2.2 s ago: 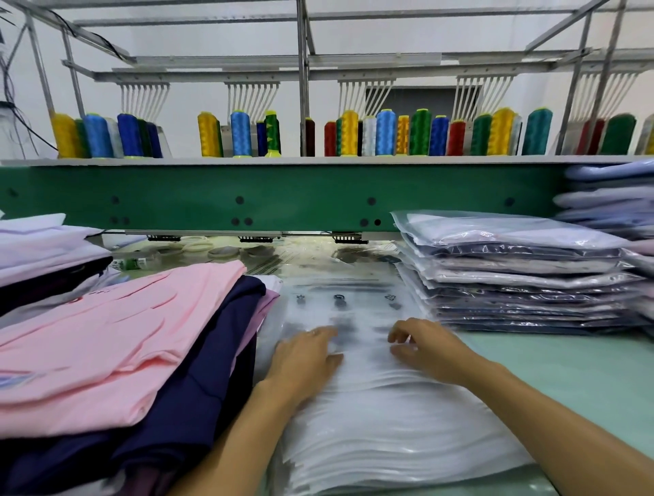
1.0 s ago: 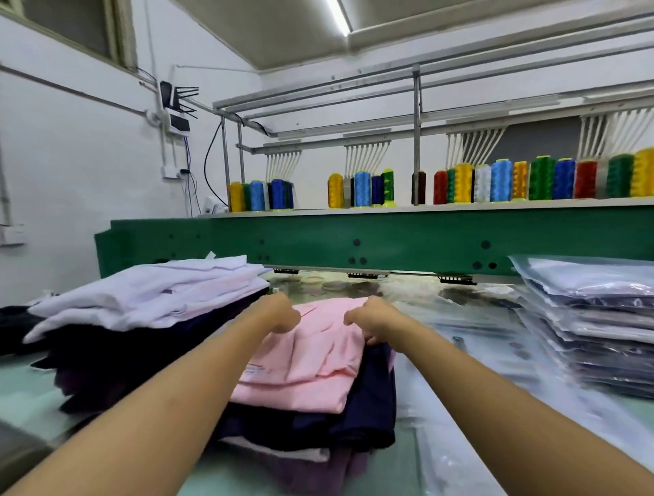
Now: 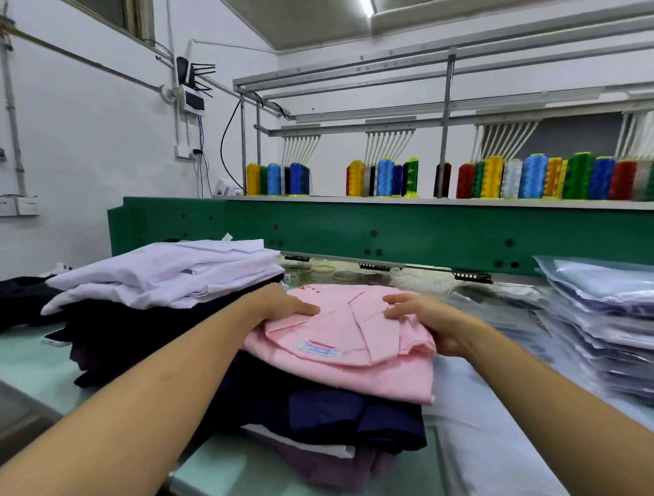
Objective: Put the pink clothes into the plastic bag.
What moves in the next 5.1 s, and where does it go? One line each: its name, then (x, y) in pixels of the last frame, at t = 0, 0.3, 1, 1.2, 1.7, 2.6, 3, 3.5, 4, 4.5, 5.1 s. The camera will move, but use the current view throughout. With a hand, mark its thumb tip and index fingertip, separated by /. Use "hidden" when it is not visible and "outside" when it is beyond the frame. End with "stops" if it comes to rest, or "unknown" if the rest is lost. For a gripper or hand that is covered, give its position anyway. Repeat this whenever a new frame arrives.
pink folded shirt: (345, 337) (358, 328) (497, 327) (550, 354) (609, 377) (575, 367) (565, 378) (582, 385) (597, 389) (554, 373) (515, 341)
clear plastic zip bag: (501, 343) (501, 343) (501, 343) (501, 343) (507, 363) (498, 366) (488, 373) (506, 369) (506, 345) (492, 322) (523, 308)
left hand: (320, 308)/(290, 304) (349, 282)/(344, 256) (515, 284)/(520, 292) (499, 343)/(490, 329) (465, 373)/(478, 369) (478, 291)/(478, 310) (490, 299)/(476, 312) (516, 291)/(497, 298) (549, 300)/(530, 308) (481, 292)/(488, 257) (492, 347)/(514, 286)
right hand: (387, 321)/(377, 308) (383, 295)/(375, 296) (504, 285)/(501, 287) (544, 308)/(549, 305) (589, 338)/(611, 345) (619, 375)/(613, 377) (608, 382)/(597, 377) (614, 384)/(631, 390) (572, 343)/(595, 348) (551, 318)/(561, 331) (529, 317)/(529, 326)

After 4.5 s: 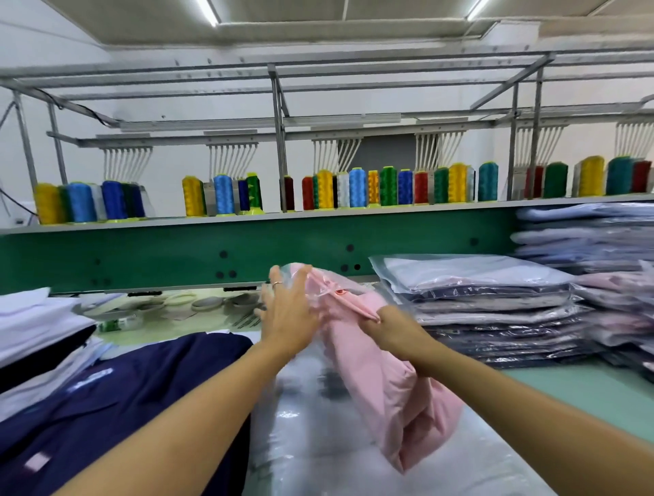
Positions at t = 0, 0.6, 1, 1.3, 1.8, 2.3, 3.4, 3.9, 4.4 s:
pink folded shirt: (378, 368) (348, 347) (337, 338) (339, 352) (343, 379) (348, 383) (353, 395) (349, 399) (355, 399)
clear plastic zip bag: (317, 337) (326, 331) (310, 336) (329, 360) (336, 394) (346, 405) (357, 416) (348, 391) (354, 381)
left hand: (308, 308)/(311, 270) (314, 365)/(329, 298) (286, 385)/(313, 316) (305, 406)/(313, 355) (300, 421)/(330, 371) (299, 432)/(303, 424) (283, 435)/(296, 465) (329, 343)/(320, 330) (335, 335)/(315, 325)
right hand: (365, 321)/(371, 332) (351, 322)/(350, 332) (338, 318)/(345, 315) unknown

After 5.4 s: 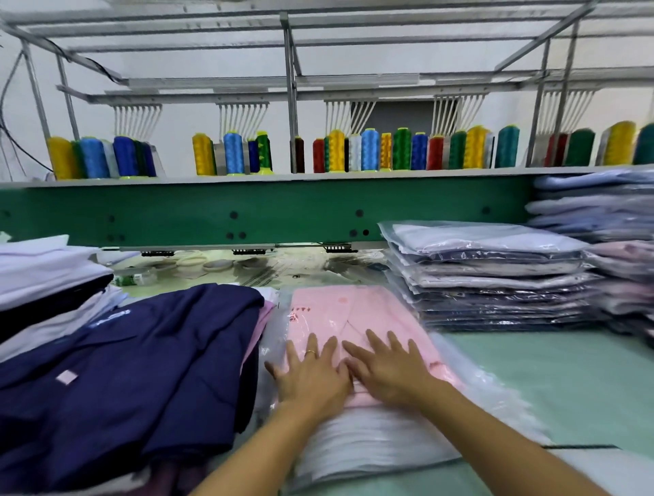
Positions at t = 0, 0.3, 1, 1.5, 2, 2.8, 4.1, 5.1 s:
pink folded shirt: (353, 332) (353, 345) (356, 350) (357, 347) (359, 349) (354, 341) (363, 324) (327, 215)
clear plastic zip bag: (353, 335) (353, 348) (356, 353) (357, 350) (359, 352) (351, 343) (357, 326) (325, 217)
left hand: (343, 363)/(332, 334) (326, 362)/(297, 347) (299, 371)/(291, 363) (302, 366)/(299, 353) (292, 374)/(302, 351) (283, 346)/(269, 338) (354, 330)/(330, 333) (302, 200)/(300, 196)
right hand: (347, 359)/(345, 338) (382, 362)/(387, 341) (328, 397)/(333, 377) (330, 375)/(324, 371) (290, 376)/(288, 373) (403, 374)/(410, 376) (419, 351)/(429, 355) (364, 259)/(364, 281)

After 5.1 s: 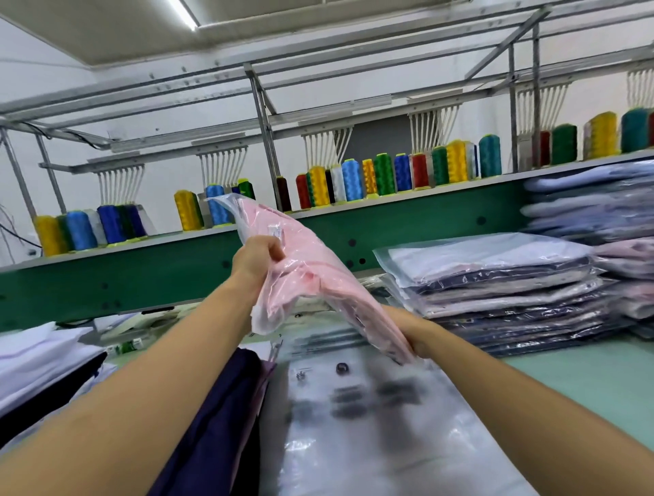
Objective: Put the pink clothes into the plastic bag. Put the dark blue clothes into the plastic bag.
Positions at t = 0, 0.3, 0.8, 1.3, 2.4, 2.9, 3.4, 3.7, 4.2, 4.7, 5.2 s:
pink folded shirt: (312, 271) (293, 225) (414, 241) (466, 247) (463, 251) (482, 256) stops
clear plastic zip bag: (310, 273) (291, 227) (411, 243) (466, 249) (463, 253) (480, 257) stops
clear plastic zip bag: (358, 399) (358, 399) (358, 399) (358, 399) (358, 399) (358, 399) (358, 399) (358, 399) (358, 399) (356, 384) (356, 384)
left hand: (283, 259)/(280, 255) (238, 218)/(246, 211) (345, 232)/(348, 234) (399, 242)/(401, 233) (410, 250)/(403, 253) (387, 262)/(377, 258) (363, 368)/(362, 355) (385, 442)/(347, 404) (372, 415)/(350, 389) (350, 398)/(344, 412) (358, 408)/(351, 405)
right hand: (361, 301)/(365, 323) (366, 257)/(380, 271) (475, 225)/(495, 222) (539, 211)/(524, 212) (500, 235)/(496, 238) (415, 262)/(415, 262) (384, 366)/(379, 372) (396, 434)/(404, 427) (409, 400)/(411, 385) (410, 377)/(420, 380) (418, 387)/(408, 371)

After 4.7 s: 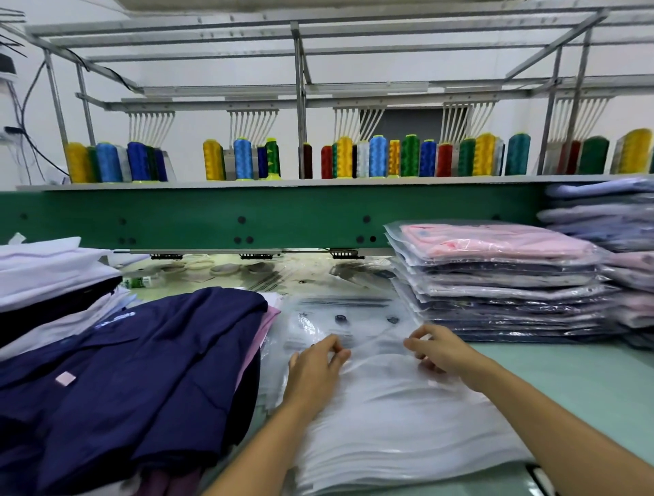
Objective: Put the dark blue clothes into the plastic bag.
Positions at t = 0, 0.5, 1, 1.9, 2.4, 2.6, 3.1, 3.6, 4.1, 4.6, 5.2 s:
dark blue shirt: (133, 384) (133, 384) (133, 384) (133, 384) (133, 384) (133, 384) (133, 384) (133, 384) (133, 384) (133, 384) (155, 360)
left hand: (347, 348)/(340, 359) (353, 358)/(347, 354) (427, 343)/(429, 336) (287, 353)/(286, 350) (313, 373)/(310, 373) (324, 387)/(302, 387) (310, 364)/(316, 362) (278, 378)/(306, 348) (281, 375)/(303, 345) (306, 350)/(306, 326) (180, 291)/(157, 300)
right hand: (405, 341)/(414, 346) (412, 349)/(405, 335) (422, 341)/(412, 336) (444, 343)/(440, 343) (442, 349)/(437, 355) (408, 357)/(416, 359) (383, 360)/(387, 367) (418, 364)/(367, 341) (423, 346)/(396, 342) (334, 345)/(320, 347) (218, 297)/(224, 307)

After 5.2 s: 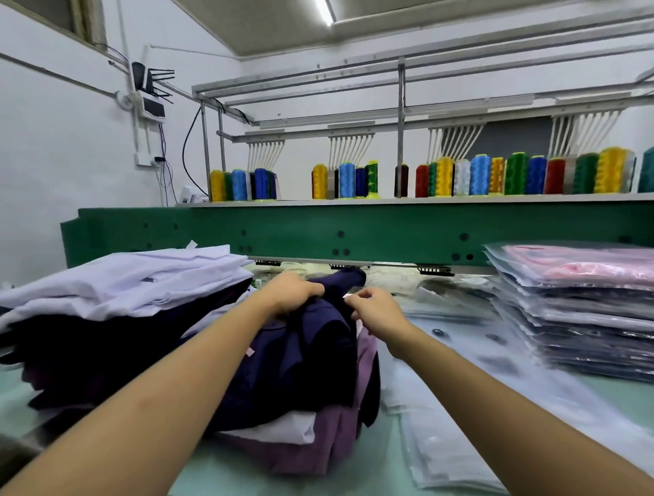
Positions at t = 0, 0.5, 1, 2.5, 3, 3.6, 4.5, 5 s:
dark blue shirt: (296, 348) (293, 352) (296, 355) (319, 359) (328, 358) (334, 360) (347, 347) (392, 329)
left hand: (320, 293)/(306, 299) (301, 295)/(288, 299) (243, 316)/(229, 316) (267, 322)/(234, 320) (344, 283)/(333, 286) (339, 317)/(320, 299) (331, 298)/(326, 301) (329, 306)/(323, 316)
right hand: (348, 301)/(353, 310) (339, 313)/(334, 313) (343, 325)/(345, 314) (385, 332)/(397, 309) (369, 288)/(356, 307) (355, 305)/(359, 317) (386, 299)/(385, 294) (427, 270)/(428, 261)

